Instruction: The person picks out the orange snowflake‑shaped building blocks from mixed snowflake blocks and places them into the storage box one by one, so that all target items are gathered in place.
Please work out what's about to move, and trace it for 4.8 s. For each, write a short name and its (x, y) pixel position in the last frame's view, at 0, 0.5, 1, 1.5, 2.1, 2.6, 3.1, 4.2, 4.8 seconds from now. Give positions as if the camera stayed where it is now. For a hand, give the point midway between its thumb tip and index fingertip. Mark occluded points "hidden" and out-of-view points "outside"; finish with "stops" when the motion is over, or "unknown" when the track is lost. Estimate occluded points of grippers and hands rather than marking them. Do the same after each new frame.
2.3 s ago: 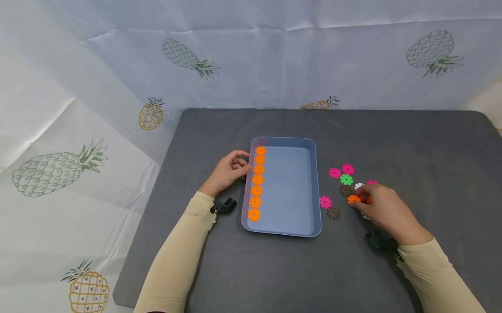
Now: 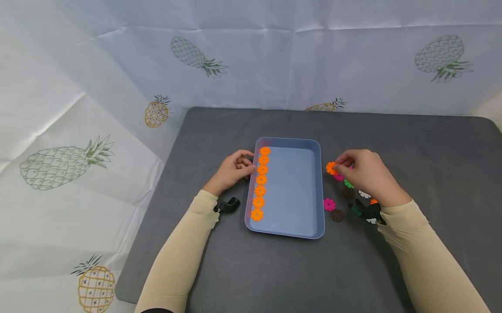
orange snowflake block: (332, 168) (320, 163) (311, 160) (301, 158) (288, 155) (282, 154) (277, 154) stops
right hand: (337, 168) (326, 163) (316, 158) (306, 156) (293, 153) (286, 153) (282, 155) (286, 153) (289, 157)

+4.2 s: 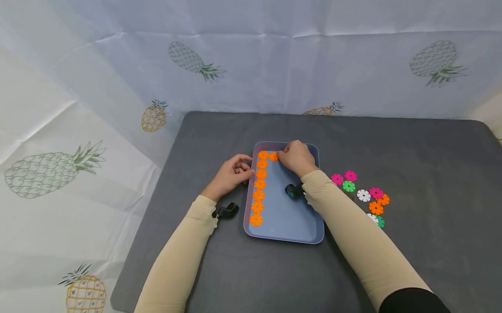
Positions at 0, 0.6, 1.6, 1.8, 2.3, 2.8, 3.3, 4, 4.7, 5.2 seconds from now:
right hand: (284, 157) (287, 161) (300, 171) (305, 175) (319, 183) (337, 191) (362, 199) (378, 209) (380, 213) (378, 213)

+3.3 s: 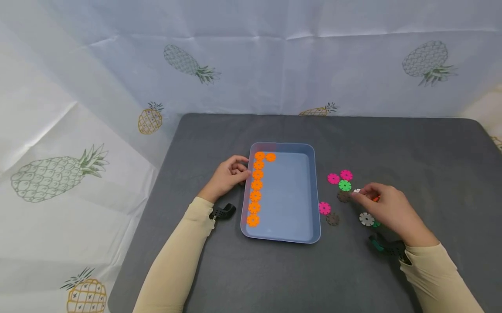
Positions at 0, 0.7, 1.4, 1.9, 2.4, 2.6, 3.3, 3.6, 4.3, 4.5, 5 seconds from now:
orange snowflake block: hidden (371, 205) (370, 205) (370, 205) (367, 204) (366, 203) (362, 196) (353, 192) (331, 178) (326, 175) (314, 173)
right hand: (358, 198) (374, 208) (376, 211) (374, 212) (376, 205) (375, 204) (370, 195) (361, 191) (339, 177) (334, 174) (321, 172)

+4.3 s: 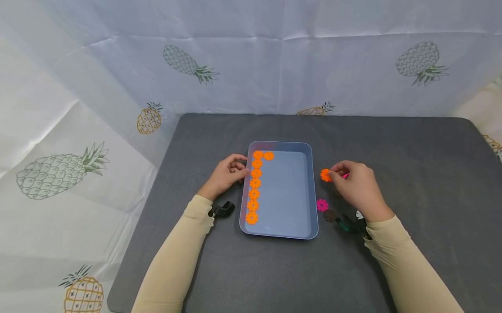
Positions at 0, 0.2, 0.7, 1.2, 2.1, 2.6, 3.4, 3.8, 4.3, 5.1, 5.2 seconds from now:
orange snowflake block: (326, 175) (321, 172) (310, 170) (302, 168) (283, 163) (272, 163) (269, 164) stops
right hand: (334, 174) (329, 171) (317, 169) (309, 167) (288, 162) (276, 161) (274, 165) stops

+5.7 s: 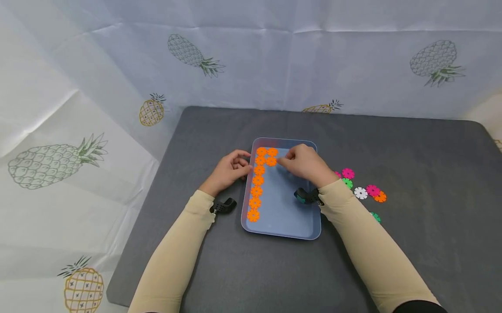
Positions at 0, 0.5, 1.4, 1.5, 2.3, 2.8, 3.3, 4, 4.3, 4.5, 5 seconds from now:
orange snowflake block: (380, 197) (380, 197) (380, 197) (380, 197) (380, 197) (380, 198) (374, 204) (354, 197) (343, 190) (336, 186) (326, 171)
right hand: (282, 166) (291, 171) (344, 176) (351, 178) (381, 194) (385, 203) (383, 206) (361, 199) (350, 192) (343, 187) (331, 171)

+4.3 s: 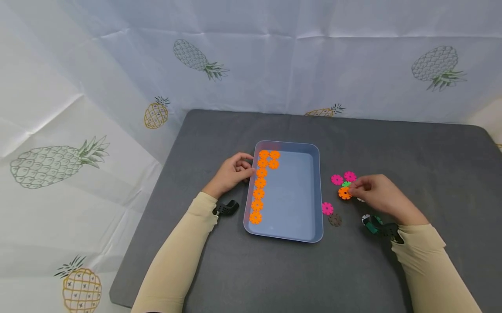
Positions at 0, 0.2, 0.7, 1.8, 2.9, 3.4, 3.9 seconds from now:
orange snowflake block: (344, 193) (337, 189) (328, 174) (282, 163) (274, 174) stops
right hand: (351, 194) (344, 189) (333, 174) (288, 164) (279, 173) (278, 175) (283, 178)

